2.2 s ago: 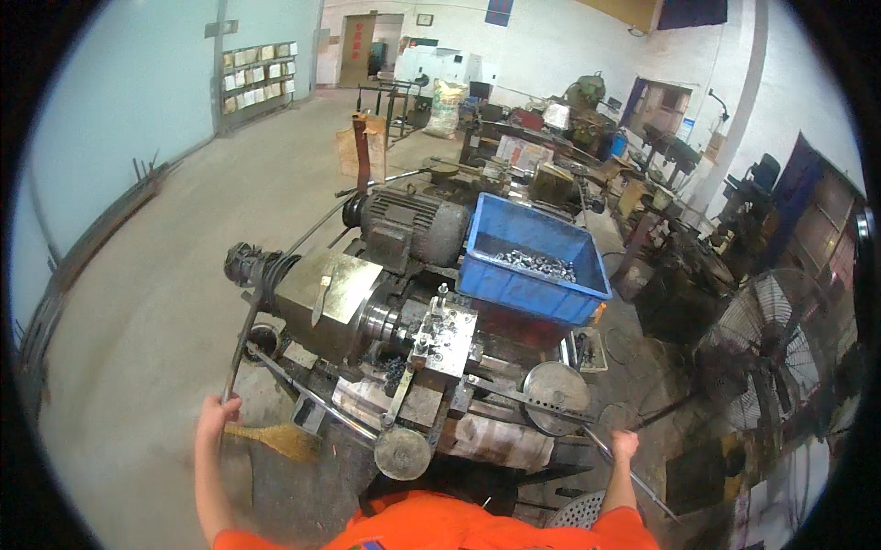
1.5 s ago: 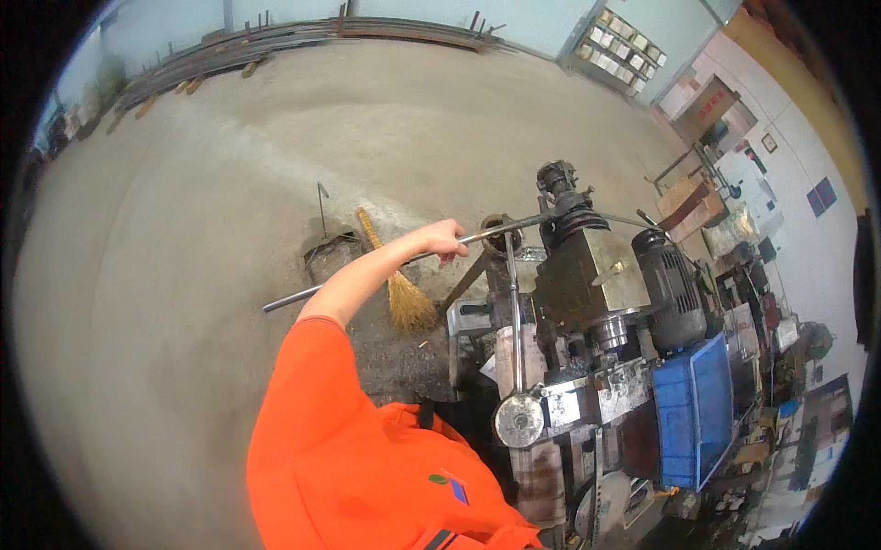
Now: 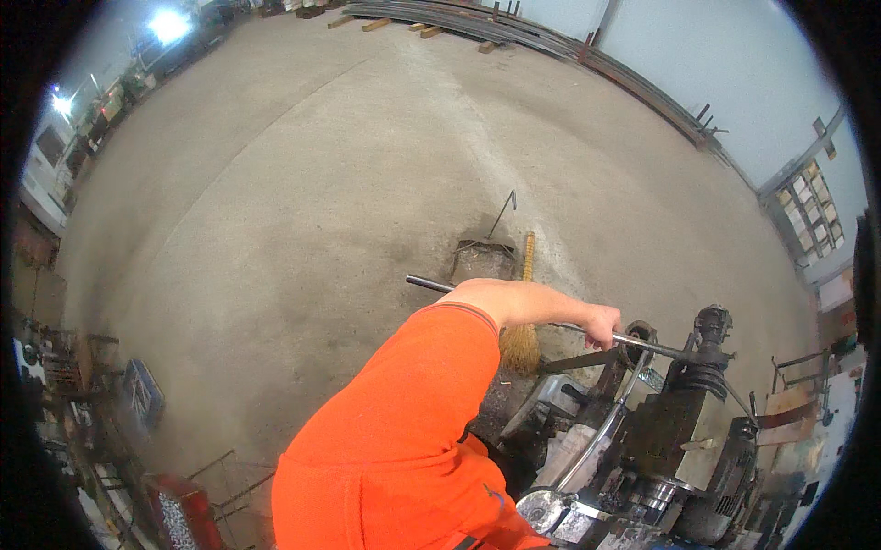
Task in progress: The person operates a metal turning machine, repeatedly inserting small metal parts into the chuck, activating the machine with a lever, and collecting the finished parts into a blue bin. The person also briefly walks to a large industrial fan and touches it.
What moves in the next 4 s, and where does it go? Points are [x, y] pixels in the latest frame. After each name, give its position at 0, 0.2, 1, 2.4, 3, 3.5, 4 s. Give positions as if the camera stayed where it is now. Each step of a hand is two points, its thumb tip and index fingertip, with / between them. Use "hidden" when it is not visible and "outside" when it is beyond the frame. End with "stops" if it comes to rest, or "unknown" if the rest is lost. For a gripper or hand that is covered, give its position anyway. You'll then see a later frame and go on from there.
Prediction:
long steel chuck lever: [567, 324] [566, 325] [595, 304] [622, 292] [621, 296] [617, 287] [614, 276]
left hand: [603, 349]/[603, 347] [603, 350]/[603, 348] [583, 308]/[577, 299] [609, 290]/[604, 289] [610, 296]/[606, 293] [606, 286]/[604, 286] [607, 278]/[603, 278]
right hand: [603, 448]/[601, 449] [604, 458]/[601, 458] outside outside outside outside outside

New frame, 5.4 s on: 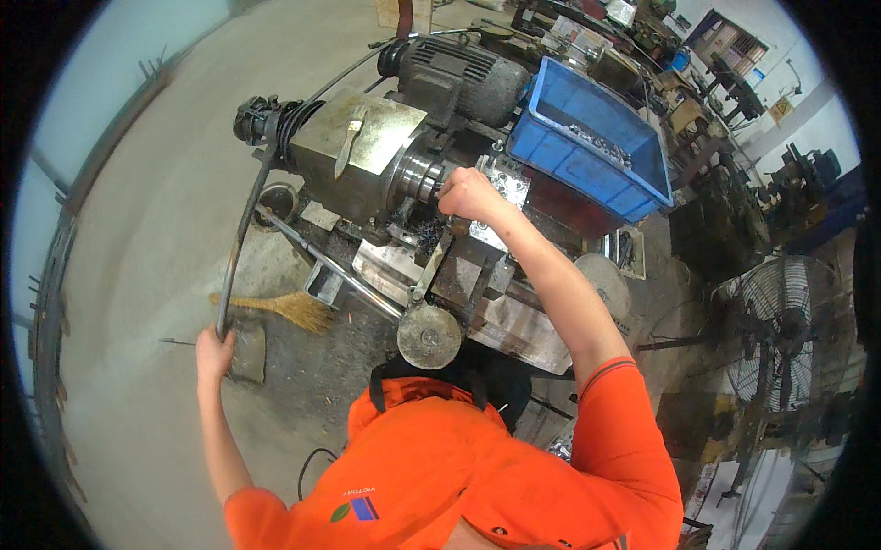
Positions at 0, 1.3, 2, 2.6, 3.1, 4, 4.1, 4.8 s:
long steel chuck lever: [224, 309] [192, 268] stops
steel feed lever on large disc: [632, 413] [632, 413] [628, 401] [585, 399] [606, 395] [648, 388] stops
steel tool carriage block: [500, 197] [500, 197] [475, 204] [481, 200] [483, 201] [496, 203] stops
left hand: [233, 333]/[222, 336] [272, 274]/[269, 269] [276, 235]/[276, 237] [291, 224]/[288, 233] [288, 226]/[286, 239] [317, 282]/[305, 283] [319, 282]/[308, 285] [284, 277]/[280, 269]
right hand: [449, 203]/[445, 197] [531, 250]/[529, 230] [620, 415]/[628, 412] [561, 435]/[563, 431] [588, 428]/[593, 424] [569, 400]/[579, 384] [560, 399]/[568, 384] [555, 265]/[552, 241]

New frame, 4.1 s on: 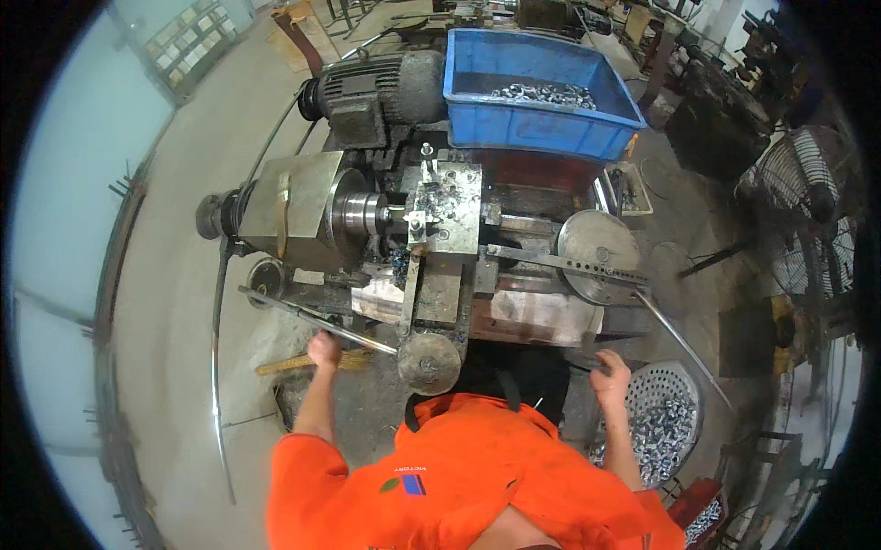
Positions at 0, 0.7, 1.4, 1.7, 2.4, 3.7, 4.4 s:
long steel chuck lever: [215, 357] [215, 357] [207, 349] [208, 361] [245, 355] [226, 319] [233, 336]
small metal part: [398, 214] [398, 214] [395, 213] [392, 211] [402, 193] hidden hidden
small metal part: hidden hidden hidden hidden hidden [606, 427] [627, 402]
left hand: [336, 331]/[328, 337] [300, 341]/[294, 334] [213, 359]/[207, 368] [220, 365]/[216, 371] [261, 367]/[255, 367] [229, 333]/[235, 326] [237, 341]/[234, 332]
right hand: [598, 372]/[602, 354] [529, 252]/[516, 227] [401, 226]/[401, 221] [399, 227]/[396, 222] [413, 202]/[418, 194] [617, 435]/[618, 427] [636, 402]/[636, 406]

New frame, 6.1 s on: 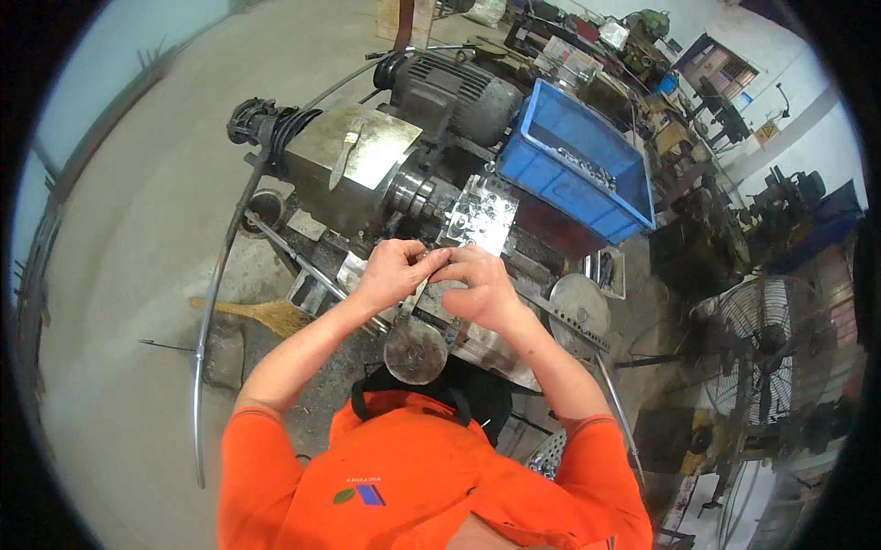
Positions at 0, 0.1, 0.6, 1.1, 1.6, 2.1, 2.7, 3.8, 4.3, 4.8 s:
long steel chuck lever: [208, 316] [208, 316] [208, 316] [206, 289] [170, 239] [182, 272] stops
steel feed lever on large disc: [622, 419] [622, 419] [622, 419] [622, 419] [622, 419] [622, 419] [590, 421] [599, 417] [619, 409] [620, 420]
small metal part: [434, 257] [424, 246] [430, 204] [435, 202] [442, 198] [431, 207] stops
left hand: [443, 255]/[425, 274] [417, 257]/[407, 267] [196, 311]/[189, 294] [212, 317]/[203, 314] [168, 260]/[166, 247] [285, 289]/[288, 283] [254, 220]/[256, 231] [274, 231]/[273, 245] [282, 277]/[275, 276] [299, 304]/[289, 292]
right hand: [452, 296]/[442, 281] [444, 272]/[435, 261] [437, 214]/[437, 212] [434, 222]/[435, 219] [441, 229]/[436, 214] [598, 356]/[599, 338] [587, 441]/[594, 437] [599, 433]/[606, 423] [586, 404]/[613, 390] [554, 402]/[558, 387]

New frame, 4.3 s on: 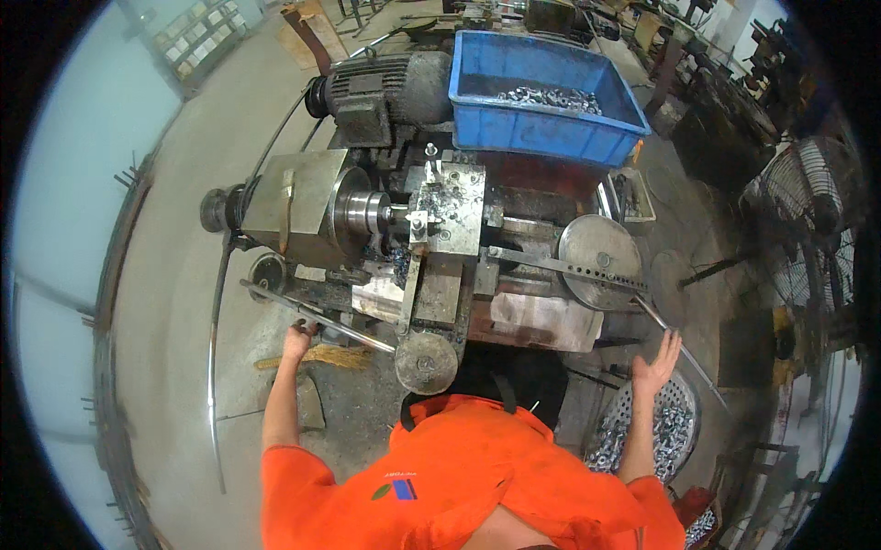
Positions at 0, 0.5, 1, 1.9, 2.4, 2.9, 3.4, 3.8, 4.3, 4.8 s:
long steel chuck lever: [213, 351] [213, 351] [213, 351] [244, 358] [245, 330] [240, 318] [230, 305] [229, 310] [232, 309] [239, 327]
steel feed lever on large disc: [683, 349] [688, 367] stops
small metal part: [399, 214] [399, 214] [399, 214] [397, 207] [497, 123] hidden hidden hidden hidden hidden
small metal part: hidden hidden hidden hidden hidden hidden hidden [607, 410] [612, 412] [647, 375]
left hand: [312, 321]/[308, 322] [340, 338]/[328, 330] [260, 321]/[255, 310] [258, 358]/[249, 370] [260, 338]/[261, 338] [253, 331]/[251, 323] [234, 317]/[239, 310] [233, 316]/[240, 315] [236, 314]/[243, 311] [247, 320]/[252, 322]
right hand: [645, 354]/[670, 331] [604, 365]/[605, 347] [470, 229]/[459, 208] [406, 227]/[411, 219] [506, 149]/[503, 141] [620, 216]/[616, 192] [646, 416]/[646, 411] [601, 420]/[600, 418] [607, 419]/[610, 418] [645, 399]/[640, 382]

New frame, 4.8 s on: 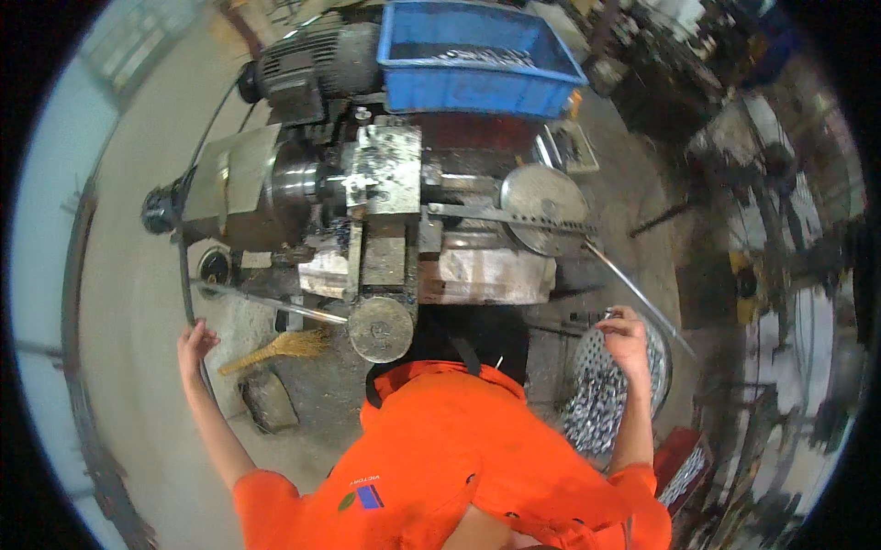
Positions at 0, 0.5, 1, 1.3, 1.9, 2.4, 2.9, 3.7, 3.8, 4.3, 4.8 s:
long steel chuck lever: [191, 330] [206, 354] [210, 367] [210, 361] [159, 335] [175, 363] stops
steel feed lever on large disc: [641, 297] [641, 297] [641, 297] [641, 297] [641, 297] [641, 297] [627, 310] [578, 321] [586, 319] [651, 282] [646, 285]
small metal part: [608, 315] [329, 178] [324, 174] [322, 175] [334, 179] stops
left hand: [199, 321]/[204, 323] [218, 362]/[208, 361] [224, 384]/[213, 385] [219, 379]/[210, 381] [166, 335]/[156, 327] [273, 322]/[271, 313] [210, 286]/[221, 289] [231, 279]/[237, 291] [228, 284]/[236, 297] [218, 291]/[233, 291] [297, 313]/[291, 321]
right hand: [611, 340]/[602, 324] [355, 200]/[353, 191] [332, 190]/[338, 181] [333, 188]/[339, 181] [360, 193]/[353, 181] [602, 256]/[599, 244] [628, 329]/[636, 326] [576, 370]/[578, 362] [586, 362]/[591, 354] [620, 285]/[642, 260] [546, 328]/[546, 311]

